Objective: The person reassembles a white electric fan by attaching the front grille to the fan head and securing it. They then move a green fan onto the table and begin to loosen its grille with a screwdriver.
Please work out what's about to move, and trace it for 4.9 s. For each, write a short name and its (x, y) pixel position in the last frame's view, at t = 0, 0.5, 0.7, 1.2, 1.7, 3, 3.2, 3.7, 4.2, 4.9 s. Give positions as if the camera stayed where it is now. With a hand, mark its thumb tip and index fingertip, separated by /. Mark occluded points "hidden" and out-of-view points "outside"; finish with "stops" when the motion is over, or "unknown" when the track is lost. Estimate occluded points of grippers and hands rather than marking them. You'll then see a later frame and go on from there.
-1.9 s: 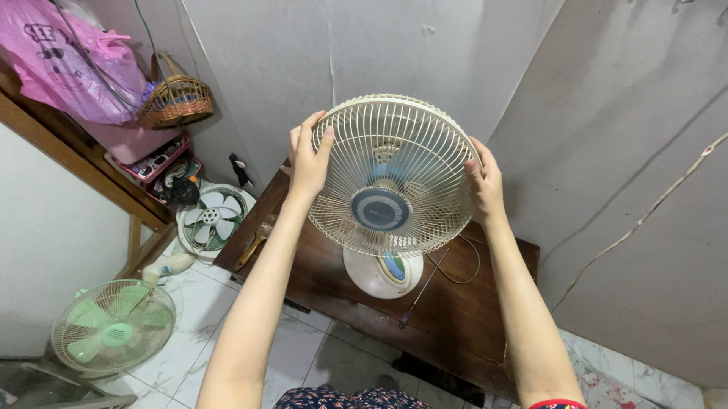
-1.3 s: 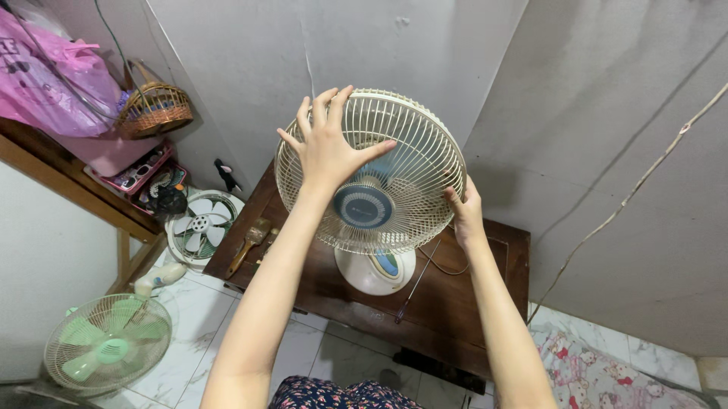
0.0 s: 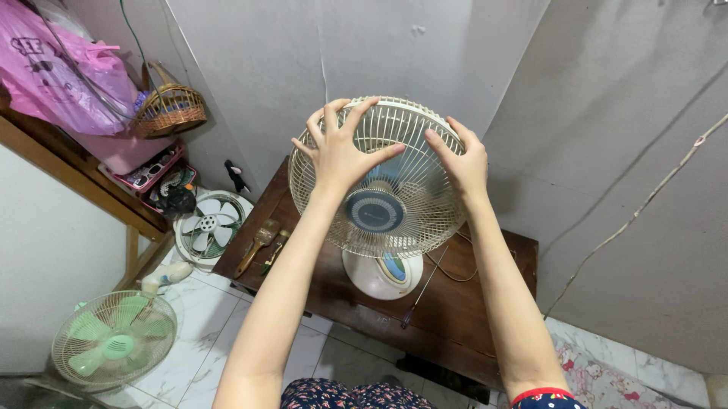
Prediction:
left hand: (406, 155)/(376, 105) (408, 154)/(377, 107) (408, 155)/(376, 106) (335, 182)/(288, 136) (333, 187)/(291, 147) (337, 220)/(293, 192) (344, 234)/(329, 211) (343, 233)/(325, 215) (346, 245)/(327, 218) (344, 245)/(323, 221)
right hand: (430, 134)/(450, 120) (437, 130)/(451, 124) (440, 133)/(451, 125) (421, 183)/(478, 145) (427, 184)/(476, 155) (429, 230)/(463, 213) (414, 247)/(431, 232) (414, 248)/(427, 237) (394, 255)/(419, 234) (394, 256)/(414, 239)

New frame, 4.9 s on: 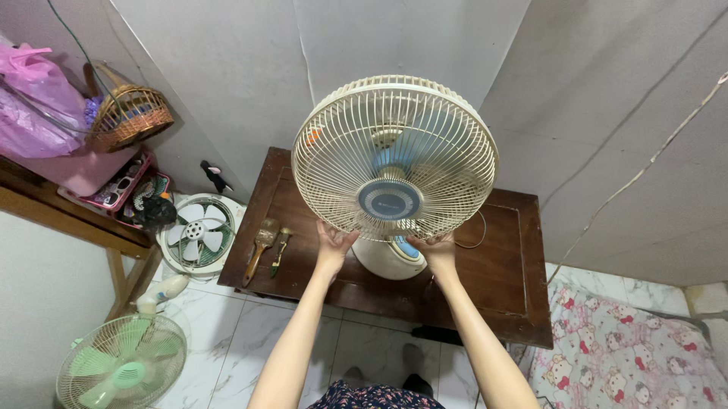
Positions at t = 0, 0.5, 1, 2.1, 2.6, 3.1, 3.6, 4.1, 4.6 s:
white fan with blue blades: (392, 178) (393, 176) (373, 188) (371, 182) (334, 196) (275, 286) (252, 349) (300, 292) (330, 240)
left hand: (357, 233)/(329, 210) (358, 241)/(332, 220) (361, 244)/(354, 235) (279, 206)/(279, 192) (223, 257)/(222, 229) outside/(143, 356) outside outside/(160, 355) (238, 317)/(216, 287)
right hand: (410, 237)/(427, 216) (432, 254)/(443, 232) (454, 239)/(452, 230) (487, 166)/(455, 159) (459, 156)/(415, 152) (407, 208)/(362, 204) (383, 255)/(337, 250) (425, 212)/(383, 205) (434, 177)/(401, 175)

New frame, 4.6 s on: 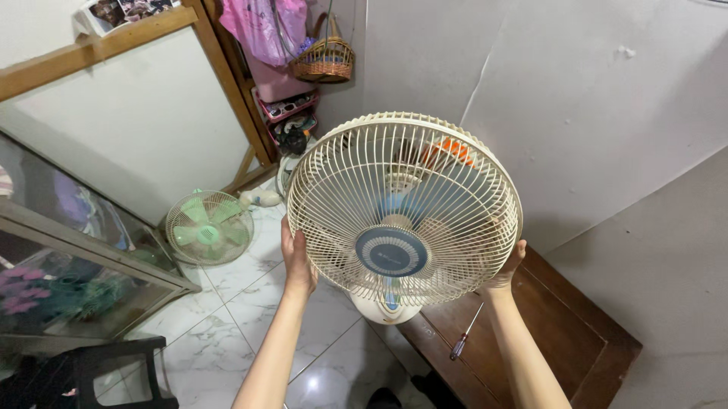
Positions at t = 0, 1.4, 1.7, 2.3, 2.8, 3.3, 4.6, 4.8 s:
long screwdriver: (470, 326) (470, 326) (470, 326) (470, 326) (470, 326) (492, 329) (548, 396) (538, 376)
left hand: (298, 233)/(297, 207) (330, 218)/(318, 196) (333, 233)/(318, 207) (388, 317)/(386, 291) (440, 359)/(448, 335) (445, 366)/(462, 346) (472, 388)/(483, 361) (450, 381)/(455, 349)
right hand: (526, 242)/(495, 222) (521, 250)/(505, 231) (509, 272)/(504, 252) (506, 363)/(520, 351) (479, 374)/(491, 365) (472, 365)/(481, 362) outside (513, 396)/(549, 388)

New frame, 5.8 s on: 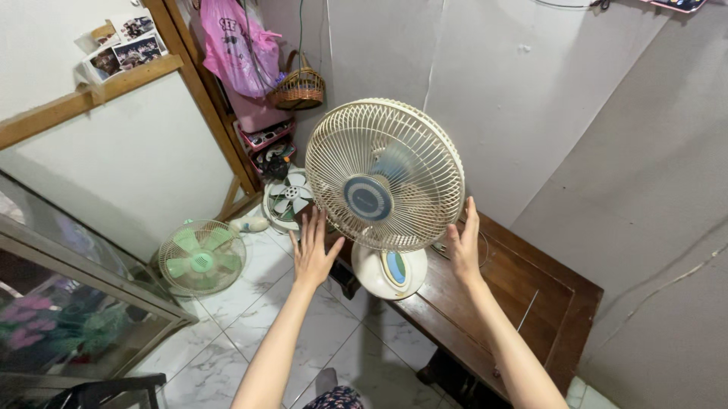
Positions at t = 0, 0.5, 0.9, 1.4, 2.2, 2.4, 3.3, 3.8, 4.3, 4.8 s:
white fan with blue blades: (381, 190) (389, 188) (395, 190) (387, 196) (319, 260) (277, 284) (154, 341) (124, 326) (123, 321) (147, 331)
left hand: (343, 241)/(320, 211) (329, 188)/(303, 161) (324, 168)/(326, 157) (305, 180)/(313, 163) (216, 286)/(212, 260) (169, 323)/(170, 298) (26, 404)/(38, 374) outside outside/(13, 392) (42, 408)/(57, 387)
right hand: (450, 225)/(473, 199) (458, 205)/(479, 183) (478, 208)/(472, 192) (485, 204)/(468, 195) (411, 222)/(391, 215) (368, 235)/(350, 232) (253, 274)/(241, 274) (219, 257)/(207, 260) (201, 249)/(192, 258) (214, 261)/(204, 272)

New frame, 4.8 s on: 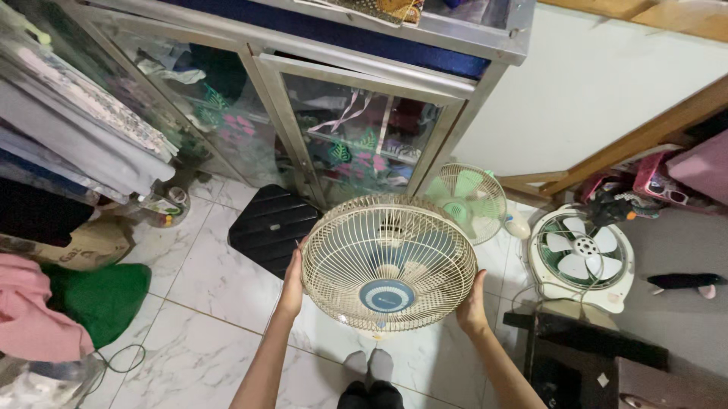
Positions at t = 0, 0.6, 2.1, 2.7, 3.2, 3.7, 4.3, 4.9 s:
white fan with blue blades: (388, 269) (382, 261) (373, 253) (362, 245) stops
left hand: (296, 249)/(310, 235) (309, 254)/(319, 239) (312, 247)/(317, 234) (342, 255)/(343, 236) (402, 266)/(401, 236) (457, 258)/(446, 226) (479, 223)/(467, 195) (470, 199)/(460, 176)
right hand: (486, 272)/(460, 258) (455, 256)/(438, 247) (441, 257)/(429, 250) (446, 274)/(465, 258) (483, 295)/(521, 276) (552, 280)/(592, 262) (557, 239)/(586, 219) (530, 223)/(554, 205)

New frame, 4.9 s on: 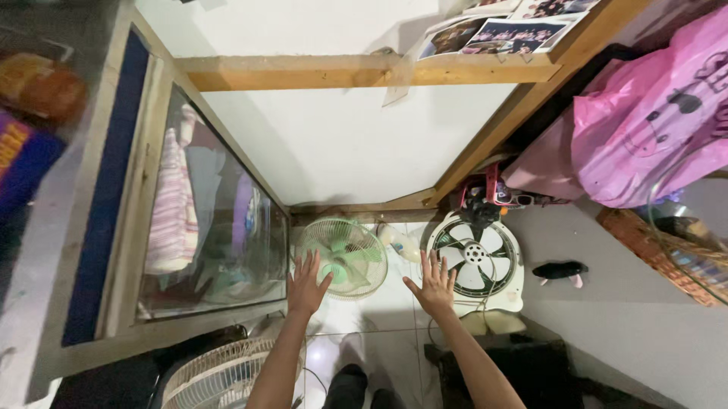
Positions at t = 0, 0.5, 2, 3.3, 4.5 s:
green fan: (342, 258) (342, 258) (343, 257) (344, 263) (421, 296)
left hand: (333, 275)/(316, 249) (331, 248)/(315, 223) (318, 233)/(305, 221) (291, 233)/(285, 234) (320, 219)/(316, 212)
right hand: (403, 280)/(424, 251) (372, 249)/(391, 224) (389, 240)/(388, 238) (395, 229)/(389, 232) (569, 255)/(543, 251)

